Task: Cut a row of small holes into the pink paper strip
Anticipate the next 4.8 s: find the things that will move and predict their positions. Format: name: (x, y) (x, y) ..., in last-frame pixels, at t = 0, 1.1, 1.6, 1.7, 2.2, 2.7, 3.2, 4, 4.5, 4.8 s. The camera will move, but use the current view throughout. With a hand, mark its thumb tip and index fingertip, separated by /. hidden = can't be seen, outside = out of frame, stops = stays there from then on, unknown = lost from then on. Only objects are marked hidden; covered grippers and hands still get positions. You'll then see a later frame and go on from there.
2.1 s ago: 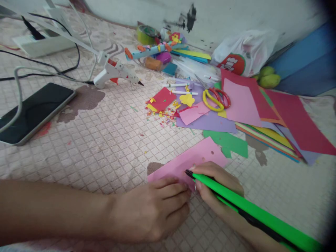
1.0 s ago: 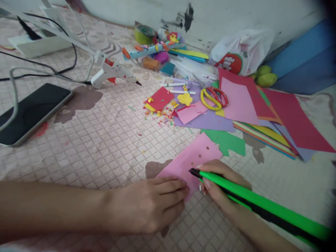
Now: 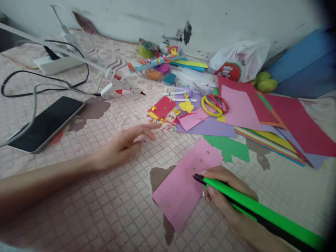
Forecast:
pink paper strip with holes: (187, 180) (191, 173) (191, 174) (191, 174) (191, 175) (191, 174) (190, 174) (191, 175) (190, 175) (192, 178)
green and black utility knife: (257, 211) (257, 222) (255, 221) (255, 221) (261, 213) (256, 224) (255, 223) (260, 223) (261, 219) (267, 215)
left hand: (144, 144)/(154, 146) (181, 238)/(189, 215) (181, 238)/(190, 215) (180, 238)/(189, 216) (178, 226)/(187, 213) (179, 227)/(191, 214) (179, 228)/(191, 213) (179, 218)/(188, 212) (179, 223)/(190, 215) (181, 231)/(191, 221)
right hand: (211, 185)/(204, 180) (205, 186)/(196, 182) (204, 187)/(196, 182) (203, 187)/(195, 182) (209, 184)/(202, 181) (205, 187)/(197, 182) (203, 187)/(195, 182) (205, 185)/(197, 183) (206, 184)/(199, 180) (212, 184)/(207, 178)

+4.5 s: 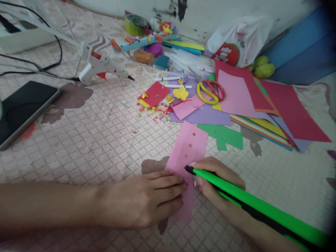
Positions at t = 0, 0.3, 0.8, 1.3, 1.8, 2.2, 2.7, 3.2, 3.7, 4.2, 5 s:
green and black utility knife: (254, 206) (261, 202) (271, 207) (271, 210) (264, 216) (259, 214) (256, 213) (256, 213) (265, 214) (262, 217) (259, 216)
left hand: (172, 214)/(183, 204) (174, 221)/(184, 210) (168, 223)/(183, 219) (174, 210)/(182, 205) (181, 219)/(192, 210) (181, 219)/(193, 210) unknown
right hand: (200, 174)/(192, 170) (206, 173)/(200, 168) (213, 174)/(208, 170) (211, 176)/(204, 172) (205, 178)/(198, 175) (203, 178)/(196, 174) (203, 178)/(195, 173) (202, 176)/(194, 173) (207, 177)/(200, 174) (204, 179)/(196, 174) (202, 177)/(194, 173)

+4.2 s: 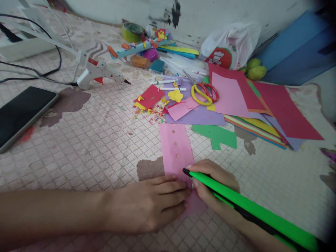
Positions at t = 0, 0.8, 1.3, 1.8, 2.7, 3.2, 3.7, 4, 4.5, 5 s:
pink paper strip with holes: (180, 165) (180, 165) (179, 166) (181, 168) (164, 169) stops
green and black utility knife: (250, 212) (247, 211) (251, 208) (265, 198) (247, 197) (234, 198) (230, 196) (233, 192) (230, 188) (229, 190)
left hand: (176, 218)/(188, 207) (175, 218)/(188, 207) (177, 221)/(191, 208) (174, 191)/(183, 165) (171, 211)/(170, 207) (171, 245)/(180, 214) (170, 242)/(179, 215) (171, 240)/(173, 218) (171, 232)/(172, 218) (171, 233)/(174, 218)
right hand: (197, 178)/(189, 173) (195, 176)/(187, 172) (200, 175)/(192, 172) (212, 172)/(208, 164) (190, 175)/(182, 172) (186, 175)/(178, 172) (185, 175)/(175, 172) (186, 174)/(177, 171) (185, 172)/(175, 172) (183, 172)/(174, 172)

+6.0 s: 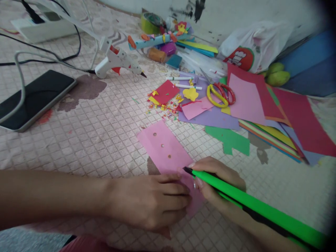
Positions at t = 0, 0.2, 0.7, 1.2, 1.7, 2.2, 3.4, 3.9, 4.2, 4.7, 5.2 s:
green and black utility knife: (254, 206) (250, 209) (248, 208) (247, 208) (251, 207) (248, 211) (266, 198) (267, 189) (269, 192) (251, 187) (263, 150)
left hand: (177, 233)/(183, 213) (177, 234)/(187, 213) (176, 233)/(187, 212) (177, 236)/(186, 213) (176, 235)/(186, 214) (176, 234)/(188, 213) (178, 233)/(190, 211) (181, 228)/(181, 216) (179, 230)/(178, 216) (181, 228)/(182, 210) (183, 225)/(190, 207)
right hand: (200, 176)/(193, 173) (197, 176)/(190, 173) (195, 175)/(188, 172) (194, 176)/(186, 172) (198, 177)/(191, 171) (195, 177)/(188, 172) (209, 171)/(204, 167) (215, 163)/(212, 157) (210, 162)/(208, 156) (208, 158)/(206, 144) (223, 130)/(219, 121)

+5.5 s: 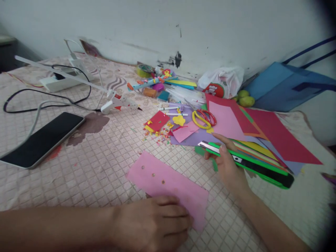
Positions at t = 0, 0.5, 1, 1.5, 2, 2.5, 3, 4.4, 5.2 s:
green and black utility knife: (246, 162) (245, 168) (241, 167) (241, 174) (242, 193) (239, 205) (235, 190) (218, 158) (215, 141)
left hand: outside/(187, 236) (181, 248)/(183, 237) (178, 250)/(183, 239) (179, 249)/(184, 238) outside/(187, 233) outside/(193, 227) (181, 244)/(193, 228) (180, 248)/(191, 231) (180, 248)/(192, 230)
right hand: (219, 145)/(212, 135) (220, 151)/(211, 147) (215, 154)/(207, 150) (211, 160)/(206, 155) (199, 179)/(195, 169) (192, 185)/(188, 181) (195, 180)/(193, 173) (208, 155)/(215, 144) (208, 138)/(213, 131)

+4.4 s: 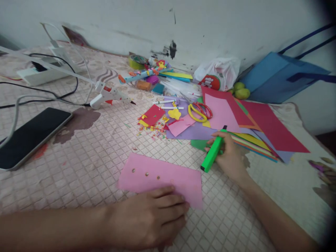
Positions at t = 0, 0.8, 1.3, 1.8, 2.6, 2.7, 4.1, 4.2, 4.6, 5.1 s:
green and black utility knife: (214, 150) (211, 135) (182, 123) (176, 121) (211, 134) (211, 133) (240, 171) (235, 181) (232, 188) hidden
left hand: (176, 240)/(188, 222) (176, 240)/(188, 222) (178, 243)/(187, 222) (177, 242)/(187, 221) (177, 243)/(186, 222) (177, 244)/(187, 223) (178, 239)/(190, 231) (178, 235)/(189, 227) outside/(191, 225) (178, 244)/(188, 217)
right hand: (204, 148)/(211, 137) (204, 131)/(209, 125) (173, 120)/(180, 109) (167, 119)/(174, 107) (206, 134)/(210, 124) (207, 133)/(209, 124) (208, 161)/(198, 154) (196, 174)/(190, 167) (194, 178)/(188, 170) unknown

